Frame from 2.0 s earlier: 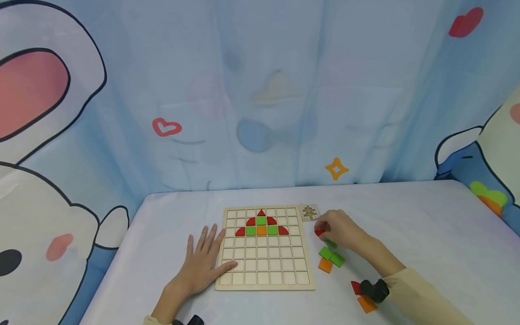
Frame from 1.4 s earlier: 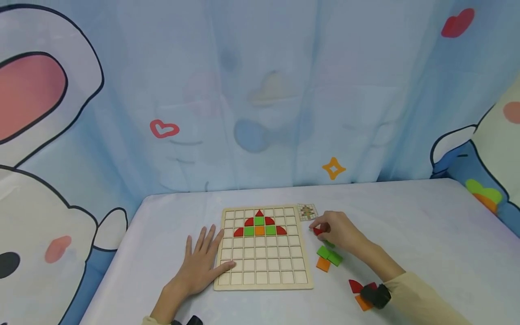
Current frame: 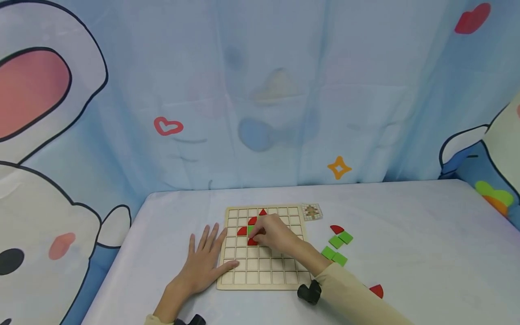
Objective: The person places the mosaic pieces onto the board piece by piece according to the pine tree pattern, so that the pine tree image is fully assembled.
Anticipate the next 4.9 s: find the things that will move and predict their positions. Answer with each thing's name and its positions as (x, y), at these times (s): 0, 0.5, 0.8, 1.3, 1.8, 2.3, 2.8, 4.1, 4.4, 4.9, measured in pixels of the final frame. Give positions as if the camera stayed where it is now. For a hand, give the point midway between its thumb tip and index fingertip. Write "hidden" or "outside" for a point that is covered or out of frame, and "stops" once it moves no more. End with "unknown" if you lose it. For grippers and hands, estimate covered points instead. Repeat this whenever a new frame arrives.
right hand: (267, 236) (265, 238) (267, 238) (266, 238) (272, 239) (305, 242) (340, 257) (349, 258) stops

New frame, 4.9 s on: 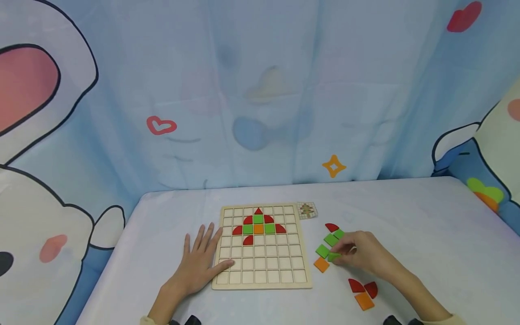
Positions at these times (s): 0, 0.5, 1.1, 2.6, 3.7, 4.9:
green square tile: (332, 256) (296, 248) (260, 238) stops
right hand: (343, 255) (305, 246) (272, 235) (271, 236) (300, 247) (362, 277)

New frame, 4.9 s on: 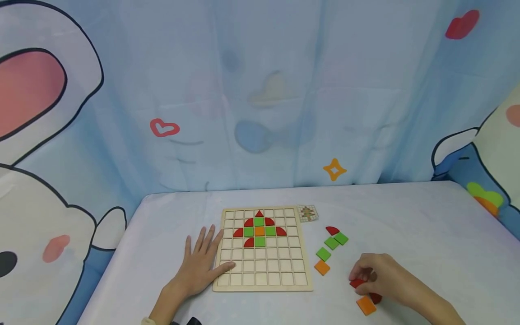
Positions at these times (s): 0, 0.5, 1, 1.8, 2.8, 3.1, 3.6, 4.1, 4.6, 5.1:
red quarter-circle tile: (357, 283) (356, 284) (331, 268) (279, 244) (270, 242) stops
right hand: (363, 280) (361, 282) (337, 269) (291, 244) (281, 237) (281, 236) (281, 237) (282, 238) (311, 245) (375, 284)

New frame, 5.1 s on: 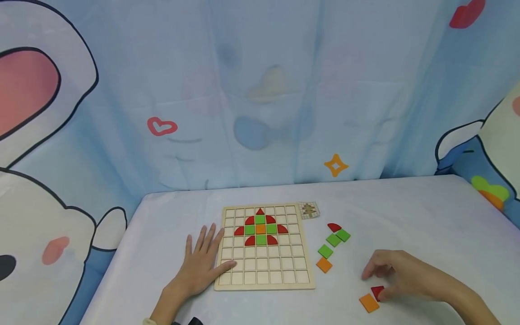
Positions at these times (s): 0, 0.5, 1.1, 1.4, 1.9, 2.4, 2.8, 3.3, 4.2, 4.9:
red quarter-circle tile: (377, 292) (377, 289) (371, 284) (362, 277) (285, 256) (244, 249) (238, 253) stops
right hand: (378, 282) (381, 286) (377, 282) (366, 277) (294, 256) (258, 245) (253, 246) (252, 246) (252, 248) (260, 249)

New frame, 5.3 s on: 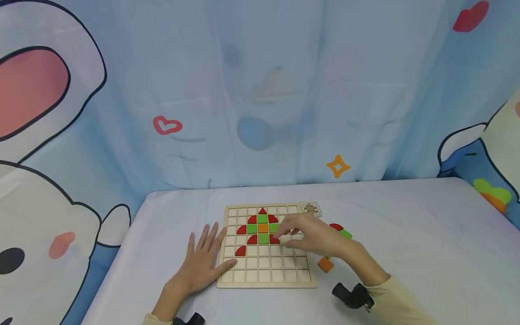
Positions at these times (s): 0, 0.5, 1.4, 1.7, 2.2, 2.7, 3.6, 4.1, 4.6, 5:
green square tile: (327, 251) (327, 251) (328, 252) (330, 253) (331, 254) (302, 244) (252, 249) stops
right hand: (294, 241) (336, 255) (337, 256) (337, 255) (339, 256) (310, 244) (263, 244) (263, 247) stops

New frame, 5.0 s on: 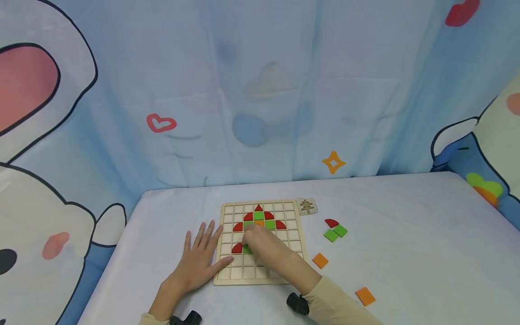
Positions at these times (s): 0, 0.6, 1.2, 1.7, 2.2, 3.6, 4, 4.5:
orange square tile: (320, 261) (320, 261) (320, 261) (319, 260) (320, 260) (283, 239) (262, 243) (260, 248)
right hand: (262, 246) (277, 250) (328, 265) (328, 261) (330, 261) (293, 238) (274, 238) (271, 241)

